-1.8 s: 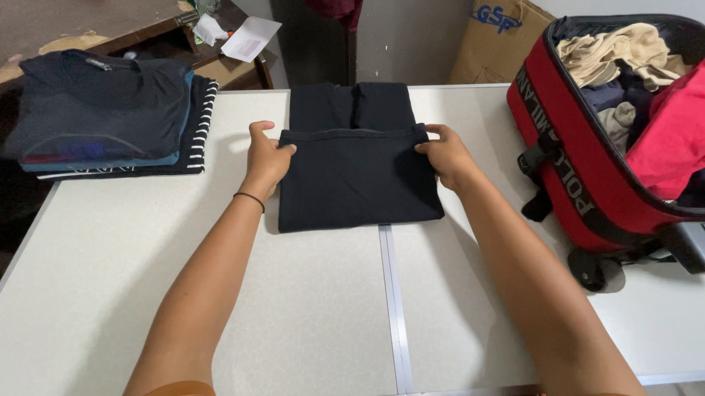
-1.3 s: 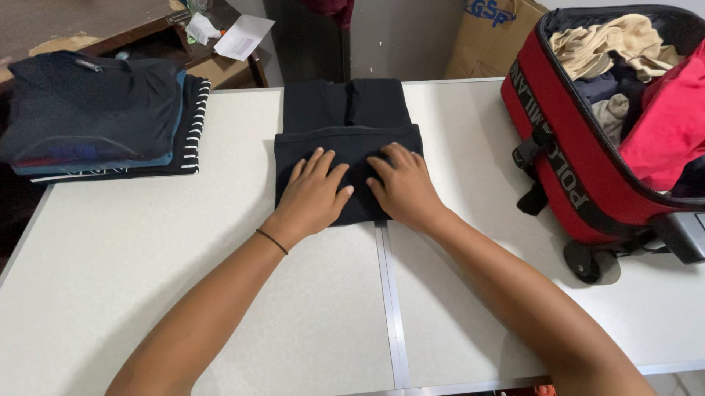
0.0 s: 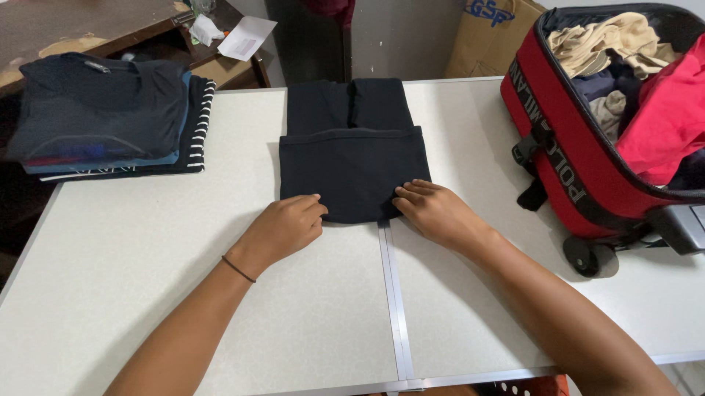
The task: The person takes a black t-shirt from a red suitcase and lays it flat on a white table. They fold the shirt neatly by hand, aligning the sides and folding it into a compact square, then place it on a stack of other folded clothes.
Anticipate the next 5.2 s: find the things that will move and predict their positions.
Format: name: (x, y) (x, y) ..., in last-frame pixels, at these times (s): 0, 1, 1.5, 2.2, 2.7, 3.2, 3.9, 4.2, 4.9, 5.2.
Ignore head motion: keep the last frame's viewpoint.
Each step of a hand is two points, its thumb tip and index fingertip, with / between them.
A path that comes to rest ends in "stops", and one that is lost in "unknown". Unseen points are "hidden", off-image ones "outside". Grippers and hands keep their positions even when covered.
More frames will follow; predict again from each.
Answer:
black t-shirt with pink and blue print: (352, 154) (354, 170) (353, 169) (348, 160) (351, 164) (353, 167) (354, 167) (361, 197) (354, 168) (356, 169)
left hand: (319, 217)/(318, 214) (345, 244)/(346, 210) (353, 249)/(346, 195) (346, 239)/(335, 185) (324, 217)/(320, 183) (282, 222)/(306, 206) (293, 220)/(309, 210) (292, 205)/(309, 216) (285, 140)/(284, 148) (292, 144)/(283, 147)
right hand: (406, 211)/(398, 197) (389, 225)/(384, 207) (372, 244)/(366, 196) (365, 226)/(360, 189) (409, 201)/(399, 172) (442, 208)/(411, 187) (427, 202)/(424, 203) (448, 196)/(423, 188) (410, 128)/(416, 133) (408, 131)/(420, 130)

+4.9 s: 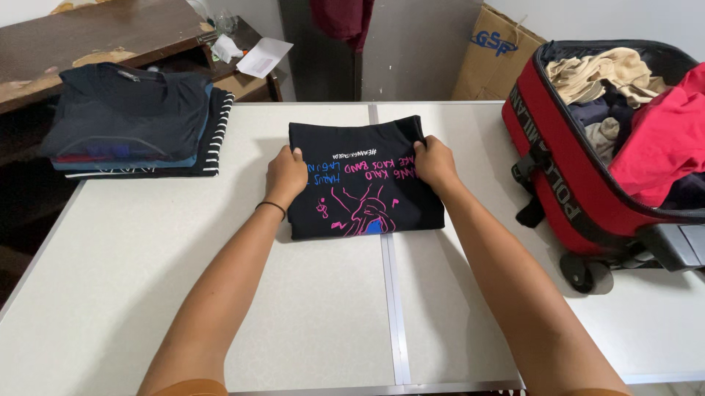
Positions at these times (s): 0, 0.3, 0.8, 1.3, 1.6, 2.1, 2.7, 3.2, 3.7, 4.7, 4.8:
left hand: (298, 149)/(296, 156) (305, 153)/(295, 156) (305, 197)/(293, 167) (305, 192)/(303, 177) (319, 187)/(315, 184) (361, 222)/(350, 181) (351, 226)/(335, 174) (310, 198)/(294, 182) (301, 192)/(296, 178) (301, 209)/(286, 222) (305, 211)/(289, 216)
right hand: (417, 143)/(422, 148) (415, 146)/(427, 146) (424, 172)/(435, 169) (427, 175)/(432, 173) (418, 175)/(425, 168) (372, 202)/(372, 177) (388, 205)/(409, 169) (424, 199)/(443, 200) (433, 183)/(434, 194) (431, 195)/(432, 208) (432, 193)/(432, 206)

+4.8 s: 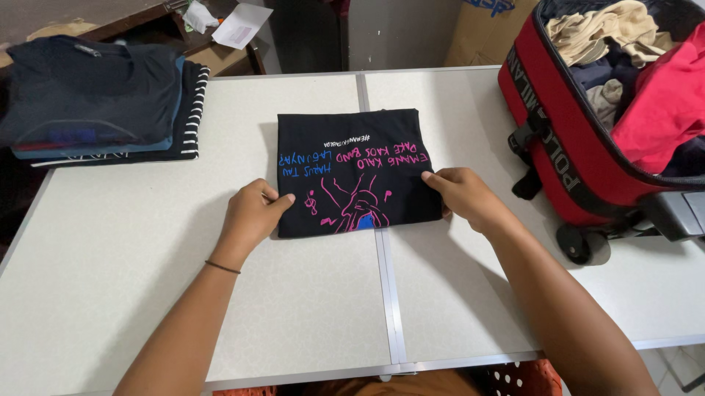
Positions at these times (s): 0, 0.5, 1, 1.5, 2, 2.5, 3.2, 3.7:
black t-shirt with pink and blue print: (356, 173) (355, 182) (354, 167) (351, 161) (354, 163) (357, 165) (355, 155) (355, 155)
left hand: (292, 197)/(275, 204) (289, 193)/(285, 212) (292, 172)/(272, 174) (286, 166)/(280, 180) (288, 172)/(282, 181) (302, 179)/(294, 188) (299, 176)/(292, 150) (337, 198)/(335, 168)
right hand: (425, 174)/(426, 187) (427, 172)/(422, 184) (423, 159)/(427, 169) (425, 153)/(436, 151) (420, 155)/(432, 158) (381, 193)/(380, 167) (386, 187)/(390, 152) (380, 194)/(379, 160)

